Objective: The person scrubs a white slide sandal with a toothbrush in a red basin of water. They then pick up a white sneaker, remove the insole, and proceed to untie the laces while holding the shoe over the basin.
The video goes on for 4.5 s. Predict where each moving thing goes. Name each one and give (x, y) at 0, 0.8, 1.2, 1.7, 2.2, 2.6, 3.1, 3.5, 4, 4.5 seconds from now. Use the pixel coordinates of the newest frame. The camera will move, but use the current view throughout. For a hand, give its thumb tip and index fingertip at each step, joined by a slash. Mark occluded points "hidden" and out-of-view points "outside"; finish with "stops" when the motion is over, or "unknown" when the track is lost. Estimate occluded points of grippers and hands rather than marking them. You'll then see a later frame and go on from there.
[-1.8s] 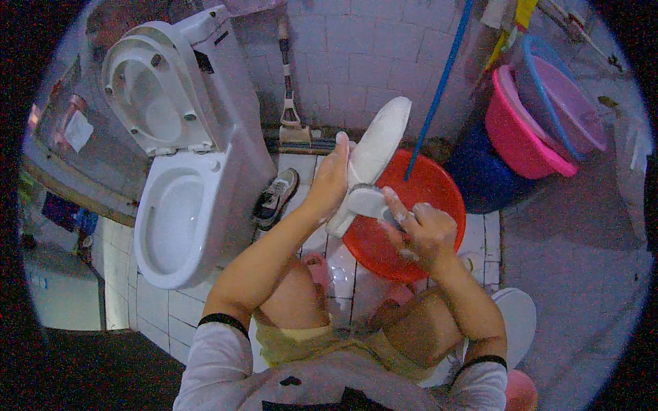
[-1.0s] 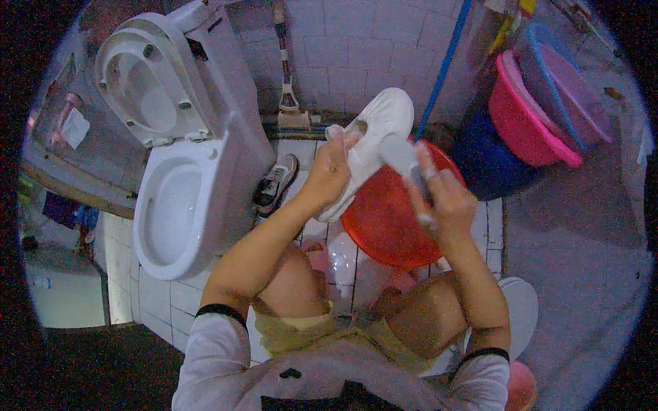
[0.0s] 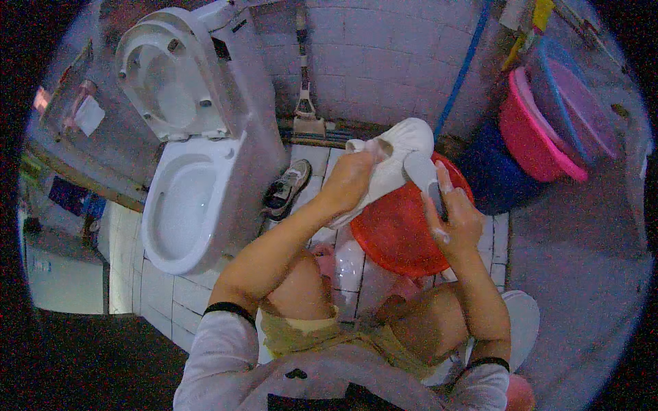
white slide sandal: (385, 164) (399, 142) (398, 159) (398, 163) (393, 157) (386, 159) (376, 147) (389, 171) (389, 159) (404, 141)
white and grey scrub brush: (427, 181) (417, 180) (434, 174) (439, 174) (438, 162) (453, 160) (431, 171) (466, 153) (459, 155) (459, 160)
left hand: (377, 153)/(378, 163) (391, 181)/(385, 162) (395, 194)/(390, 172) (391, 195)/(387, 170) (392, 196)/(383, 169) (388, 199)/(387, 178) (385, 186)/(382, 166) (380, 206)/(397, 192) (372, 192)/(393, 179) (417, 173)/(403, 153)
right hand: (428, 195)/(442, 164) (422, 198)/(433, 166) (435, 189)/(451, 159) (440, 188)/(455, 162) (440, 178)/(455, 151) (450, 174)/(467, 148) (434, 188)/(447, 158) (463, 166)/(472, 151) (438, 177)/(448, 162) (428, 189)/(452, 165)

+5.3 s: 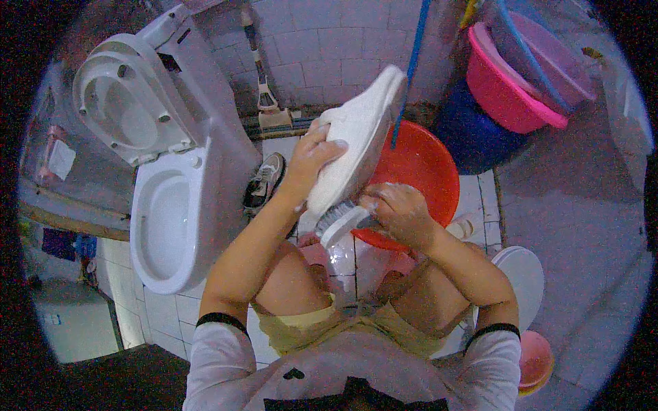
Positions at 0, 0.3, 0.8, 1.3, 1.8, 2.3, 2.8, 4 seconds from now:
white slide sandal: (357, 139) (346, 144) (343, 146) (341, 158) (343, 162) (344, 165) (347, 165) (343, 160)
white and grey scrub brush: (347, 221) (341, 225) (358, 182) (384, 152) (400, 150) (389, 170) (377, 187) (357, 219)
left hand: (339, 144)/(345, 135) (332, 142)/(333, 150) (322, 146)/(315, 160) (331, 147)/(314, 162) (332, 146)/(319, 164) (335, 142)/(327, 162) (339, 151)/(327, 162) (335, 152)/(330, 154)
right hand: (363, 216)/(361, 201) (354, 233)/(357, 204) (360, 199)/(380, 172) (381, 170)/(402, 156) (395, 168)/(415, 159) (389, 187)/(409, 173) (378, 207)/(397, 185) (367, 231)/(382, 214)

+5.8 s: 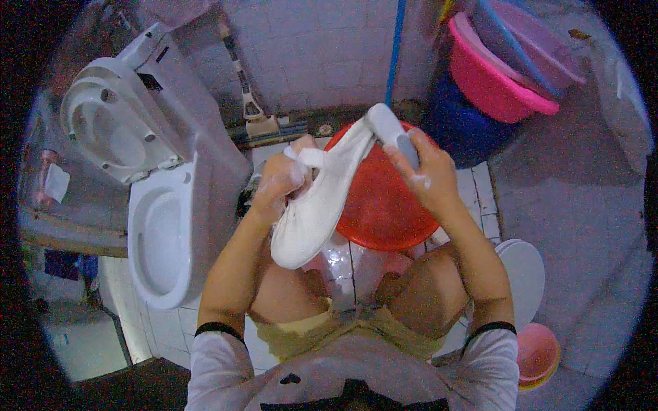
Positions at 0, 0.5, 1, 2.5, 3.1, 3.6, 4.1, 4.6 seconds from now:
white slide sandal: (324, 192) (317, 176) (364, 178) (369, 190) (379, 197) (386, 194) (387, 194) (381, 198)
white and grey scrub brush: (394, 136) (390, 140) (416, 169) (402, 201) stops
left hand: (298, 182)/(309, 181) (289, 156)/(292, 154) (371, 187)/(361, 181) (386, 204)/(381, 199) (341, 206)/(348, 207) (369, 201)/(365, 194) (356, 188)/(364, 184) (359, 178)/(358, 191)
right hand: (391, 156)/(407, 148) (389, 154)/(395, 149) (413, 171)/(410, 176) (398, 211)/(401, 208) (390, 215)/(394, 222) (395, 213)/(398, 212) (397, 216)/(402, 218) (393, 214)/(397, 214)

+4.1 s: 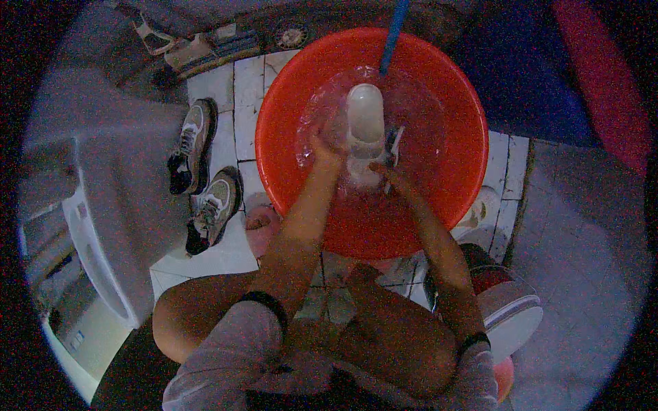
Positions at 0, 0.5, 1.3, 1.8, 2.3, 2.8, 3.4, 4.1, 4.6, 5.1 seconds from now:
white slide sandal: (365, 136) (355, 140) (335, 151) (344, 147) (363, 141) (358, 136) (359, 136) (355, 131) (338, 119) (335, 121)
white and grey scrub brush: (393, 154) (385, 156) (376, 146) (377, 139) (387, 142) (385, 141) (383, 140) (380, 138) (389, 130) (389, 136)
left hand: (321, 125)/(334, 116) (325, 113)/(324, 128) (330, 146)/(318, 140) (332, 139)/(326, 138) (337, 145)/(332, 142) (352, 156)/(345, 155) (343, 150)/(315, 155) (348, 133)/(364, 138) (331, 128)/(350, 132) (325, 140)/(308, 123)
right hand: (371, 173)/(379, 169) (365, 172)/(373, 162) (382, 143)/(382, 140) (367, 148)/(369, 144) (371, 140)/(373, 138) (372, 132)/(374, 132) (364, 147)/(365, 147) (374, 139)/(368, 142) (388, 134)/(378, 134) (378, 151)/(385, 148)

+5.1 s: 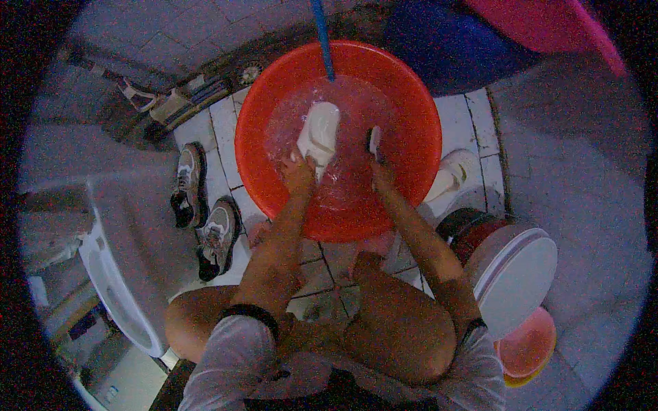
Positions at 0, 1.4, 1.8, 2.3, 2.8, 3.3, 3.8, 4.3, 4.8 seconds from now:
white slide sandal: (318, 139) (310, 120) (311, 92) (289, 114) (295, 119) (300, 125) (307, 133) (308, 140) (309, 150)
white and grey scrub brush: (375, 146) (366, 132) (360, 134) (357, 149) (355, 127) (315, 83) (319, 82) (314, 107) (330, 114)
left hand: (311, 158)/(293, 145) (289, 124)/(293, 83) (272, 107)/(284, 96) (289, 130)/(269, 114) (291, 139)/(275, 122) (292, 164)/(275, 132) (297, 166)/(284, 134) (295, 165)/(287, 135) (299, 170)/(296, 145)
right hand: (367, 163)/(374, 160) (329, 143)/(340, 120) (318, 129)/(323, 118) (359, 139)/(365, 144) (352, 136)/(362, 125) (319, 95)/(318, 65) (323, 96)/(325, 69) (313, 124)/(314, 95) (329, 123)/(332, 102)

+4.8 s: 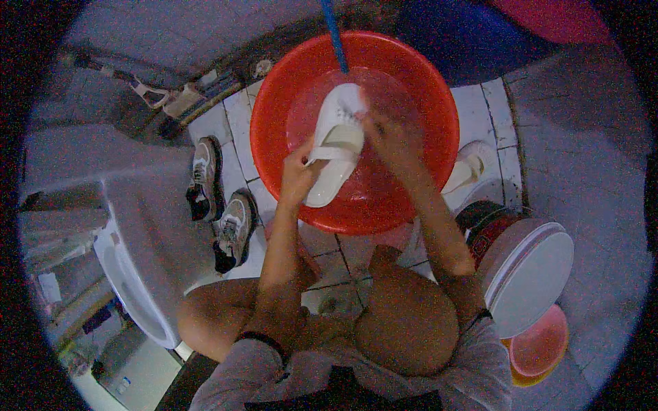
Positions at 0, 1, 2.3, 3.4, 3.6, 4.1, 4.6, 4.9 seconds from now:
white slide sandal: (336, 144) (341, 155) (329, 148) (506, 129) (491, 147) hidden hidden hidden
white and grey scrub brush: (360, 111) (383, 131) stops
left hand: (326, 163)/(323, 138) (343, 159)/(338, 159) (348, 141)/(347, 125) (323, 152)/(317, 141) (322, 148)/(318, 138) (315, 162)/(320, 150) (250, 166)/(250, 158) (238, 228)/(234, 227)
right hand: (358, 119)/(361, 97) (359, 162)/(367, 141) (350, 148)/(358, 126) (488, 144)/(502, 147) (479, 155)/(496, 160) (460, 144)/(472, 143) (418, 121)/(413, 100) (405, 155)/(397, 140)

